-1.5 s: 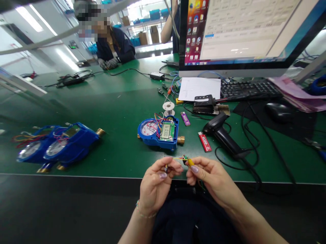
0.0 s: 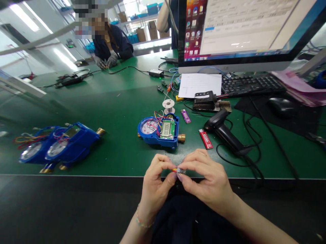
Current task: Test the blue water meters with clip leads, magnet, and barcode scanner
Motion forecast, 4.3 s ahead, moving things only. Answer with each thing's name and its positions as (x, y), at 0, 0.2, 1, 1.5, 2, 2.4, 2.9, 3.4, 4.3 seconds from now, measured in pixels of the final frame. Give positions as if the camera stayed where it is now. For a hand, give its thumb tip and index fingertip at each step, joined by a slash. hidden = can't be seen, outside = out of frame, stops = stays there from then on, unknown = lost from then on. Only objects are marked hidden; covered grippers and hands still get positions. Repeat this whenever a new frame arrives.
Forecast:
multicolored test clip leads with pin connector: (179, 170) (181, 172) (180, 167) (182, 161) (164, 147) (162, 140) (164, 139) (163, 142) (164, 138)
left hand: (176, 172)/(176, 170) (178, 175)/(179, 174) (180, 171)/(180, 175) (180, 163)/(181, 165) (160, 155)/(162, 146) (162, 147)/(163, 139) (163, 145)/(164, 141) (157, 148)/(160, 144) (162, 139)/(162, 143)
right hand: (181, 173)/(179, 171) (182, 175)/(178, 172) (183, 169)/(181, 161) (184, 161)/(182, 156) (187, 153)/(182, 150) (192, 150)/(188, 146) stops

